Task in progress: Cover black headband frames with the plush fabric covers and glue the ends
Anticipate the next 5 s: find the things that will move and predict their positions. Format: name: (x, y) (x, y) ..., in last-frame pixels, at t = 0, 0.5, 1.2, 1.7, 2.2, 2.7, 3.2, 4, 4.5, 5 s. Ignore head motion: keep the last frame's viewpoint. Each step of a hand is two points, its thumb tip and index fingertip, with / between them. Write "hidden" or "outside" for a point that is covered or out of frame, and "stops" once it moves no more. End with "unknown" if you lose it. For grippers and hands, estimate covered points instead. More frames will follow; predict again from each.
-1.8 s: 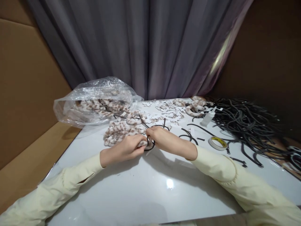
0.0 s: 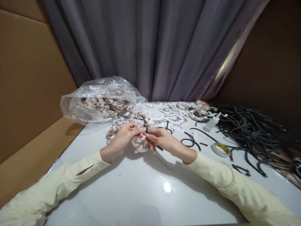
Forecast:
spotted plush ring: (141, 140) (142, 133) (141, 140) (142, 145) (141, 141) (146, 131) (144, 133) (144, 159) (142, 161) (142, 164)
short black strip: (149, 135) (148, 134) (147, 141) (151, 140) (150, 136) (148, 132) (147, 130) (150, 136) (159, 141) (183, 125)
left hand: (145, 129)/(143, 132) (144, 140)/(146, 141) (145, 132)/(144, 129) (146, 132)/(142, 138) (148, 133)/(147, 135) (144, 140)/(148, 134) (143, 139)/(148, 133) (148, 140)/(146, 143) (148, 145)/(149, 146) (149, 146)/(150, 148)
right hand: (145, 134)/(142, 140) (148, 137)/(155, 147) (151, 136)/(155, 144) (152, 138)/(149, 134) (152, 136)/(152, 138) (151, 135)/(152, 128) (150, 134)/(151, 129) (151, 146)/(152, 142) (164, 144)/(166, 145) (189, 130)/(183, 121)

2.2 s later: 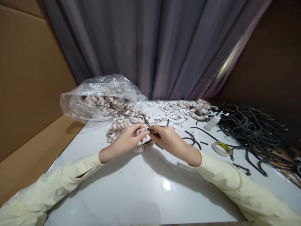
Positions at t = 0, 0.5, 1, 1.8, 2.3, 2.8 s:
spotted plush ring: (142, 139) (147, 130) (144, 131) (144, 158) (143, 160) (143, 162)
short black strip: (151, 135) (149, 131) (148, 129) (151, 135) (160, 140) (184, 124)
left hand: (149, 132)/(148, 134) (145, 138)/(149, 132) (144, 138)/(148, 132) (149, 139)/(147, 142) (149, 144)/(149, 144) (149, 145)/(150, 147)
right hand: (153, 135)/(153, 137) (152, 134)/(152, 127) (151, 133)/(152, 128) (152, 145)/(153, 141) (164, 143)/(167, 144) (190, 129)/(184, 120)

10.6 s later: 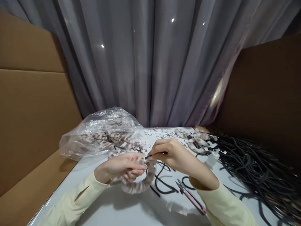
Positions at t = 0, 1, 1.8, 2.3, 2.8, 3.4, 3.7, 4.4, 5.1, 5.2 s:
spotted plush ring: (139, 176) (142, 178) (143, 175) (143, 174) (145, 170) (147, 170) (150, 171) (147, 170) (142, 172) (142, 171)
short black strip: (153, 155) (151, 166) (148, 169) (148, 169) (151, 164) (149, 169) (151, 167) (149, 163) (147, 160) (147, 160)
left hand: (147, 168)/(144, 165) (148, 166)/(152, 171) (153, 177)/(151, 170) (153, 175)/(150, 170) (152, 174)/(148, 170) (143, 172)/(143, 174) (142, 173)/(146, 176) (152, 168)/(147, 165) (147, 155)/(141, 158) (147, 155)/(140, 158)
right hand: (152, 156)/(148, 160) (156, 166)/(150, 174) (151, 167)/(149, 173) (153, 166)/(150, 173) (158, 163)/(151, 169) (156, 160)/(149, 168) (153, 157)/(147, 162) (156, 155)/(147, 152) (150, 164)/(157, 171) (150, 163)/(156, 170)

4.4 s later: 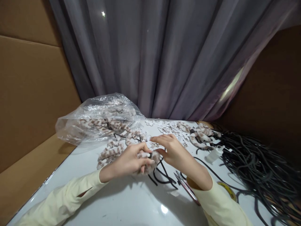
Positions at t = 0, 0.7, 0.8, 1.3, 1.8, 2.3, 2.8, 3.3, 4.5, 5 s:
spotted plush ring: (147, 161) (142, 162) (143, 162) (142, 159) (143, 153) (145, 151) (141, 162) (138, 189) (157, 196) (143, 164)
short black strip: (151, 155) (149, 151) (149, 151) (146, 146) (148, 145) (150, 148) (149, 166) (156, 177) (165, 183) (146, 159)
left hand: (153, 161)/(149, 156) (150, 147)/(142, 149) (150, 147)/(142, 149) (151, 148)/(144, 143) (144, 149)/(143, 150) (146, 153)/(151, 149) (140, 160)/(143, 156) (146, 178)/(151, 176) (154, 195)/(168, 188) (146, 148)/(143, 152)
right hand: (158, 147)/(150, 143) (152, 156)/(159, 163) (151, 154)/(157, 162) (149, 155)/(151, 162) (147, 150)/(154, 161) (152, 154)/(154, 158) (153, 165)/(152, 170) (167, 176)/(160, 184) (163, 177)/(160, 187) (156, 165)/(149, 165)

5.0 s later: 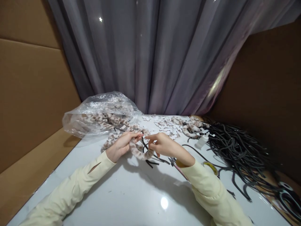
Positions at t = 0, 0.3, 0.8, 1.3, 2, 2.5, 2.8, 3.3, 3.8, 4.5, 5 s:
spotted plush ring: (142, 146) (140, 142) (141, 139) (143, 142) (140, 160) (144, 155) (146, 147) (157, 161) (150, 146) (146, 140) (143, 140)
short black strip: (144, 142) (144, 139) (146, 136) (149, 143) (149, 145) (152, 147) (151, 143) (150, 155) (147, 143) (142, 141) (145, 137)
left hand: (143, 134)/(141, 137) (144, 131)/(141, 134) (144, 144)/(146, 144) (145, 145)/(146, 148) (148, 148)/(149, 147) (144, 150)/(152, 145) (143, 147)/(151, 143) (149, 170)/(154, 174) (144, 159)/(148, 162) (138, 158)/(148, 156) (140, 143)/(145, 138)
right hand: (152, 146)/(146, 147) (142, 138)/(140, 143) (147, 139)/(150, 146) (158, 148)/(158, 151) (156, 139)/(149, 144) (155, 143)/(145, 149) (150, 136)/(148, 136) (158, 162)/(156, 161) (161, 152)/(157, 160) (158, 149)/(146, 148) (154, 140)/(146, 139)

